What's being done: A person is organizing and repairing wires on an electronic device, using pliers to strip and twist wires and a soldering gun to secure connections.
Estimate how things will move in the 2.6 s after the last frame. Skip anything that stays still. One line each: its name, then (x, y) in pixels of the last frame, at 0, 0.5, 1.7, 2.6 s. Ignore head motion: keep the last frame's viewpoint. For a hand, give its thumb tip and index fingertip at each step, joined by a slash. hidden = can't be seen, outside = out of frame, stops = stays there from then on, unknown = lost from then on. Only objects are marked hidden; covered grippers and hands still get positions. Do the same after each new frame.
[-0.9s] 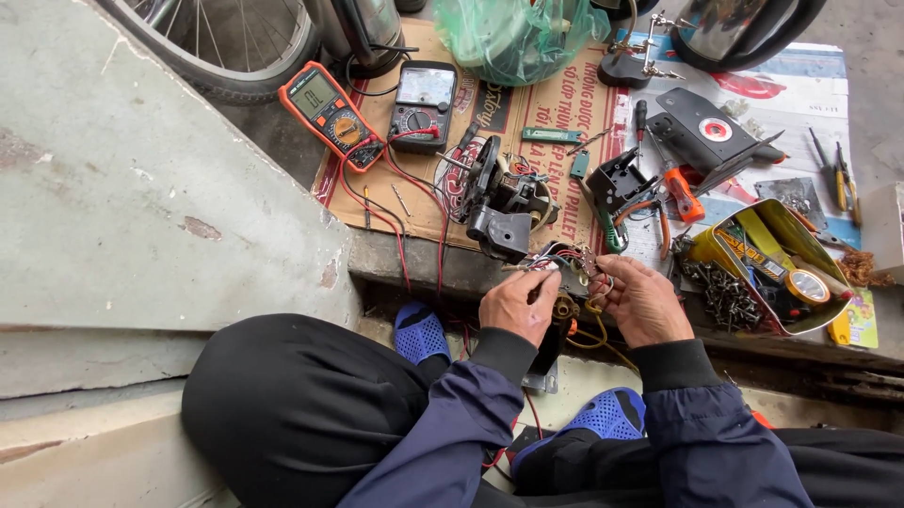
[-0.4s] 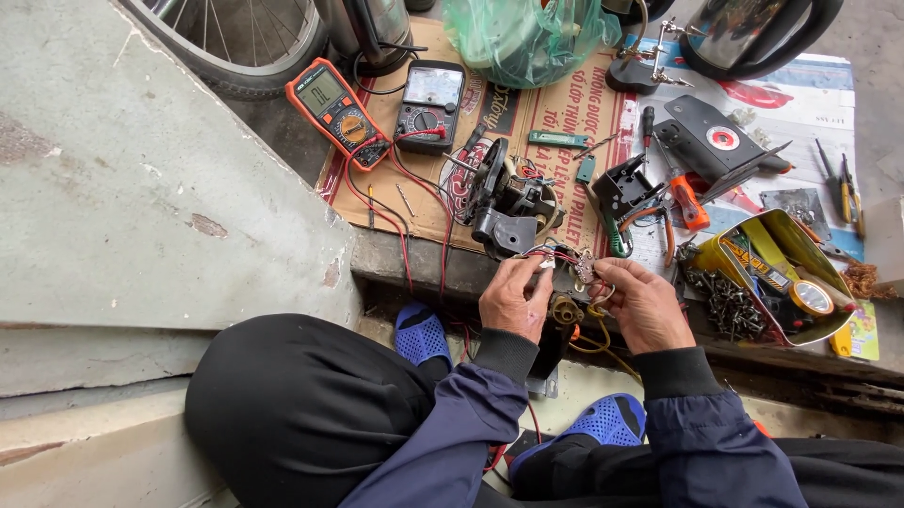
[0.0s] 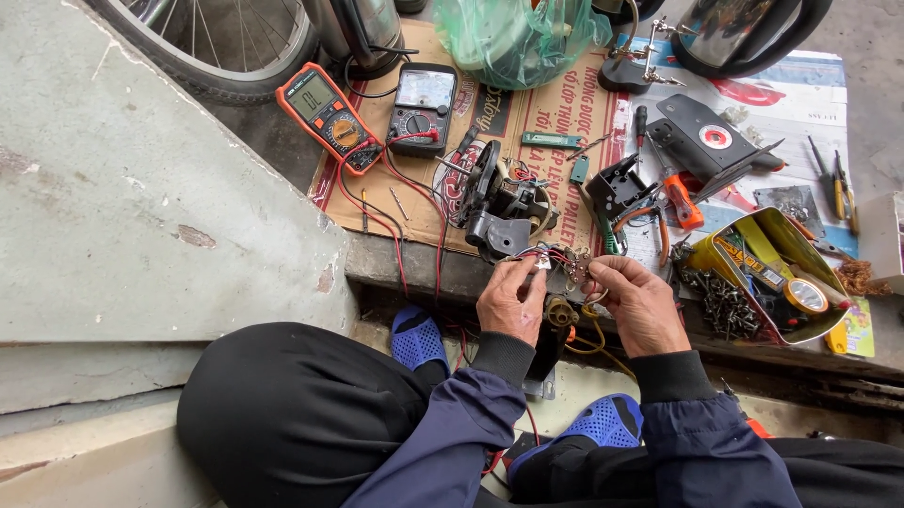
left hand: (544, 273)/(540, 256) (541, 285)/(538, 267) (543, 286)/(536, 271) (550, 282)/(548, 278)

